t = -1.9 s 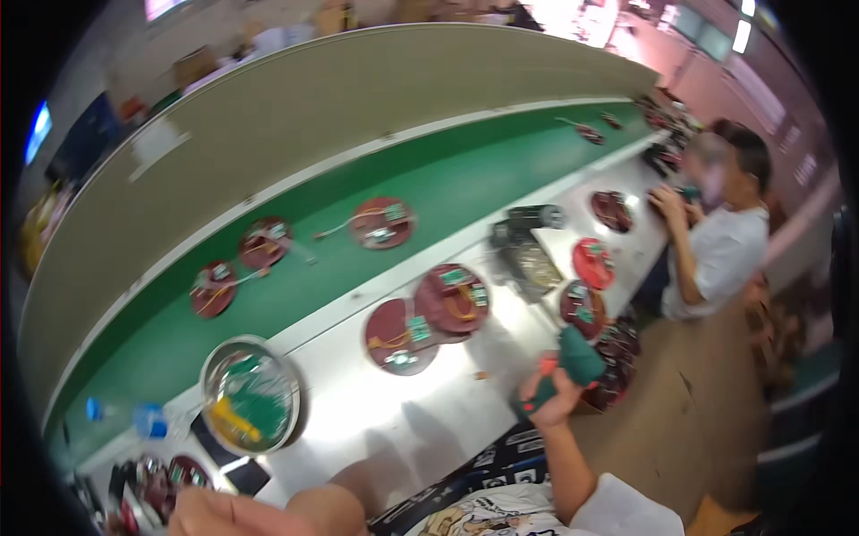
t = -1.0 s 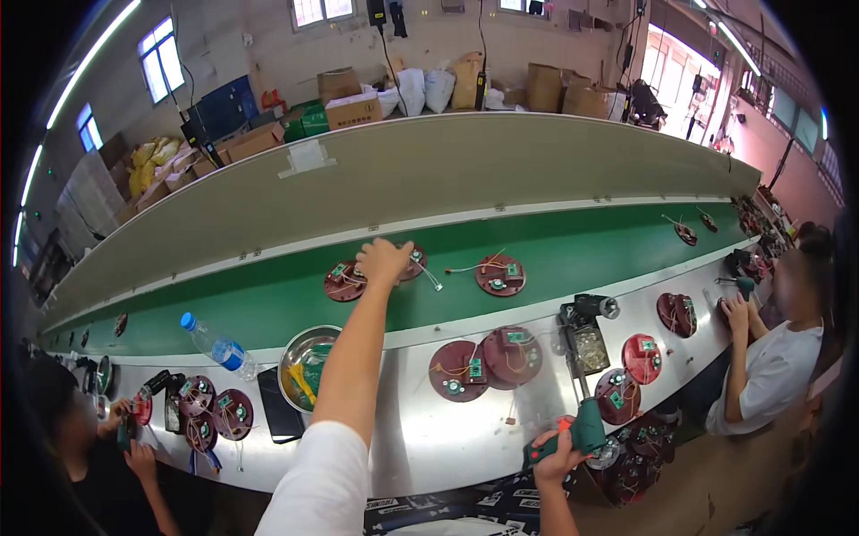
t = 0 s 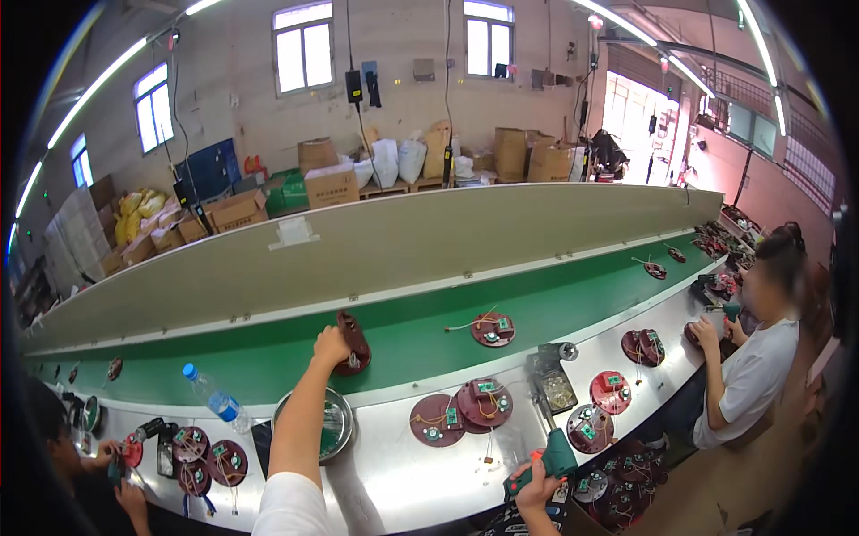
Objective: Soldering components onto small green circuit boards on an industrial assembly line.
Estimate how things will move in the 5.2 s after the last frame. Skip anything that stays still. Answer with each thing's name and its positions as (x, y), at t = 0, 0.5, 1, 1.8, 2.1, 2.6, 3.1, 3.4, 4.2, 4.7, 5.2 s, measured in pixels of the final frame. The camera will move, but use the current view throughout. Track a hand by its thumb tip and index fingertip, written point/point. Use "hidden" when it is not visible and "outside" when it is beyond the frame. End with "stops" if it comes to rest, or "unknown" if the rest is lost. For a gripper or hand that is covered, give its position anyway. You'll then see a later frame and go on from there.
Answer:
green soldering gun: (553, 456) (551, 458) (561, 461) (566, 460) (568, 452) (570, 454) (568, 450) (566, 452) (536, 463) (522, 518) (532, 527)
maroon disc with circuit board: (352, 359) (360, 376) (389, 408) (435, 472) (416, 474) (420, 487) stops
maroon disc with circuit board: (352, 335) (363, 350) (395, 406) (421, 433) stops
left hand: (354, 343)/(345, 334) (360, 346)/(355, 341) (379, 406)/(377, 396) (428, 478)/(430, 453) (411, 477)/(392, 457) (409, 483)/(415, 468) (325, 424)/(320, 420) (326, 413)/(324, 412) (414, 490)/(413, 485) (417, 498)/(416, 493) (415, 501)/(412, 496)
right hand: (542, 459)/(540, 451) (536, 462)/(537, 452) (545, 465)/(543, 452) (552, 462)/(544, 453) (554, 456)/(548, 447) (556, 457)/(546, 449) (554, 455)/(545, 447) (552, 457)/(544, 450) (523, 481)/(515, 464) (508, 527)/(499, 515) outside/(508, 527)

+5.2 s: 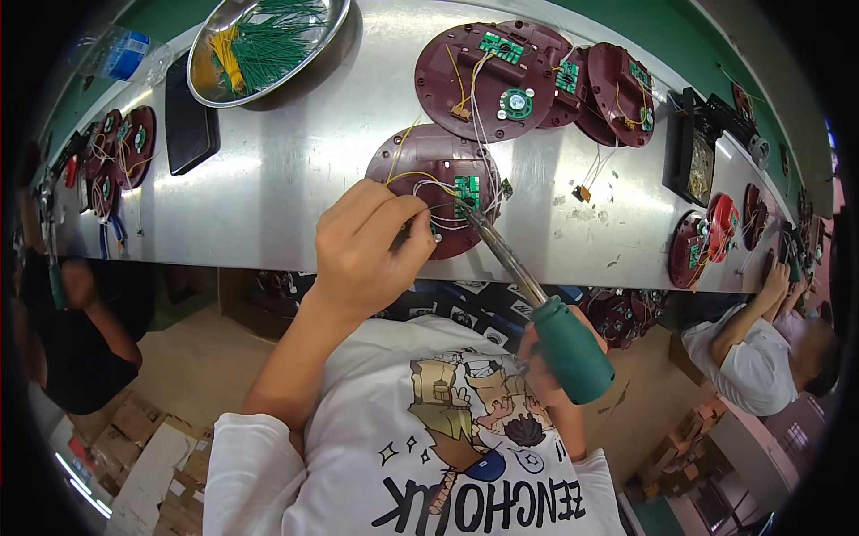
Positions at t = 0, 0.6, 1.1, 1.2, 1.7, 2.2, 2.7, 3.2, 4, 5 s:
green soldering gun: (565, 343) (582, 350) (576, 355) (573, 355) (559, 354) (558, 347) (574, 348) (664, 277) (697, 182) (700, 170)
maroon disc with circuit board: (483, 82) (483, 82) (483, 82) (483, 82) (483, 82) (483, 82) (483, 82) (483, 82) (463, 63) (430, 68)
right hand: (526, 341)/(534, 320) (536, 351)/(540, 321) (533, 351)/(540, 320) (535, 349)/(538, 323) (533, 349)/(529, 321) (531, 335)/(528, 321) (530, 354)/(530, 321) (642, 294)/(636, 243) (677, 182)/(669, 147) (683, 171)/(670, 140)

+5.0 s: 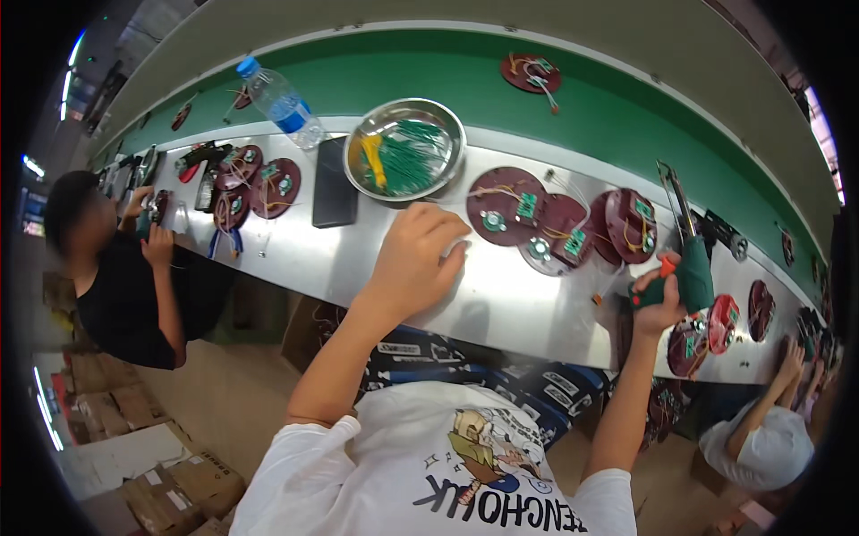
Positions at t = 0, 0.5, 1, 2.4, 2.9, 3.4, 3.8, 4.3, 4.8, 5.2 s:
green soldering gun: (690, 272) (693, 280) (635, 330) (598, 323) (600, 325) (598, 332) (591, 339) (590, 339) (629, 331) (637, 336)
maroon disc with circuit board: (506, 205) (506, 205) (506, 205) (506, 205) (506, 205) (506, 205) (506, 205) (506, 205) (506, 205) (519, 194)
left hand: (462, 247)/(468, 231) (416, 153)/(417, 151) (490, 195)/(494, 189) (501, 220)/(508, 209) (501, 224)/(508, 214) (487, 206)/(504, 187) (498, 222)/(509, 209) (498, 222)/(508, 208) (498, 223)/(509, 210) (489, 203)/(484, 181)
right hand: (675, 275)/(669, 253) (677, 282)/(673, 259) (604, 339)/(605, 310) (563, 336)/(571, 313) (570, 336)/(574, 310) (563, 338)/(573, 314) (555, 349)/(562, 327) (553, 351)/(558, 336) (603, 341)/(599, 317) (616, 342)/(610, 319)

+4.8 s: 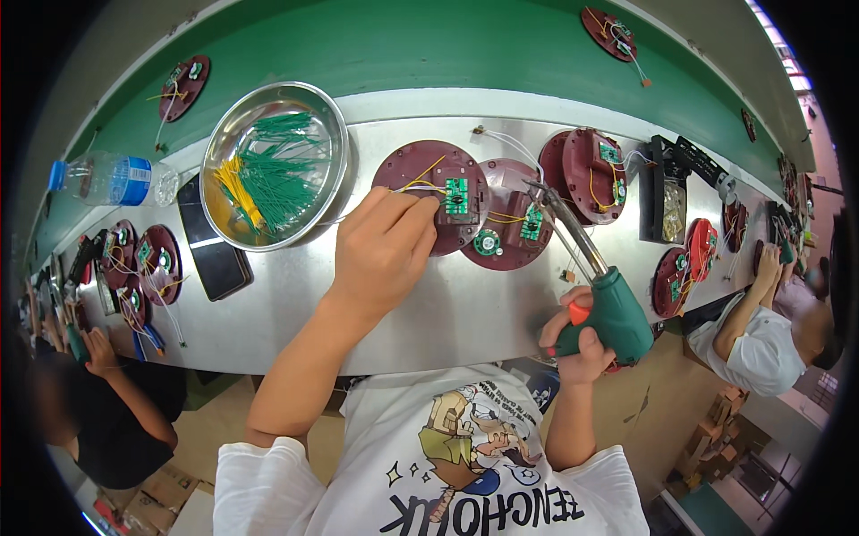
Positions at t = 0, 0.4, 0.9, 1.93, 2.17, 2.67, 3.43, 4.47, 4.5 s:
green soldering gun: (615, 312) (623, 311) (642, 316) (638, 312) (610, 332) (564, 353) (570, 349) (579, 350) (578, 350)
maroon disc with circuit board: (429, 197) (446, 201) (554, 25) stops
maroon disc with circuit board: (506, 214) (506, 214) (478, 166) (461, 226) stops
left hand: (425, 220)/(435, 204) (406, 202)/(390, 177) (478, 145)/(471, 106) (315, 179)/(317, 170) (361, 198)/(366, 187) (454, 238)/(455, 231) (454, 238)/(457, 229) (452, 244)/(471, 221) (453, 246)/(470, 224)
right hand: (587, 333)/(575, 295) (601, 326)/(588, 293) (622, 325)/(609, 293) (618, 323)/(604, 293) (582, 349)/(571, 311) (530, 365)/(534, 338) (535, 361)/(534, 340) (546, 366)/(543, 335) (546, 367)/(542, 336)

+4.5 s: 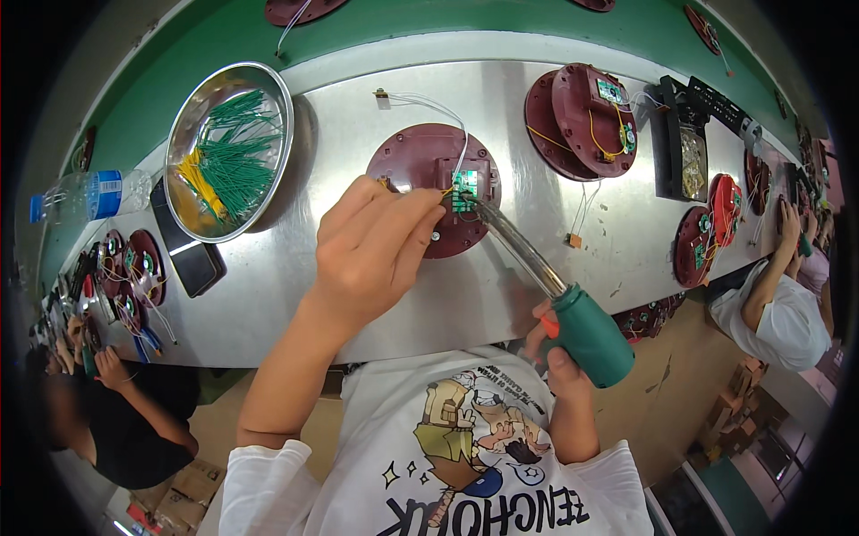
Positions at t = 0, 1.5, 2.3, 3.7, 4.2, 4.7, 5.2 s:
green soldering gun: (587, 330) (586, 325) (611, 329) (685, 300) (674, 298) (680, 292) (679, 289)
maroon disc with circuit board: (434, 190) (434, 190) (434, 190) (455, 13) outside stops
maroon disc with circuit board: (305, 9) (305, 9) (305, 9) (305, 9) outside (435, 217) (395, 227)
left hand: (424, 213)/(437, 186) (427, 212)/(434, 199) (429, 208)/(438, 196) (409, 46)/(399, 20) outside (420, 205)/(458, 175) (263, 131)/(262, 120)
right hand: (549, 350)/(545, 313) (549, 341)/(545, 303) (569, 355)/(565, 329) (673, 303)/(657, 282) (661, 295)/(651, 276) (666, 291)/(654, 272) (667, 286)/(652, 267)

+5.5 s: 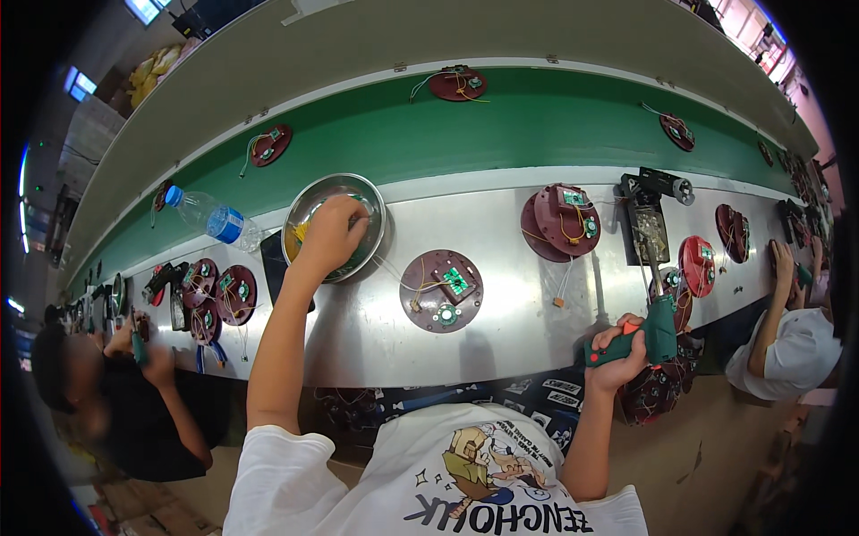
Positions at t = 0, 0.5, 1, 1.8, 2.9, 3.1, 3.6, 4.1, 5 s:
green soldering gun: (655, 331) (645, 336) (561, 374) (561, 369) (566, 365) (567, 363) (637, 343) (652, 326) (648, 328)
left hand: (364, 224)/(361, 217) (387, 228)/(388, 221) (444, 297)/(441, 293) (445, 301)/(444, 293) (444, 298)/(446, 291) (443, 298)/(445, 292) (444, 301)/(446, 294) (442, 296)/(443, 292) (442, 293)/(422, 264)
right hand: (643, 330)/(630, 321) (628, 345)/(615, 328) (530, 386)/(540, 358) (529, 384)/(529, 369) (536, 385)/(536, 355) (540, 385)/(541, 357) (617, 356)/(611, 332) (639, 339)/(625, 320) (631, 336)/(621, 316)

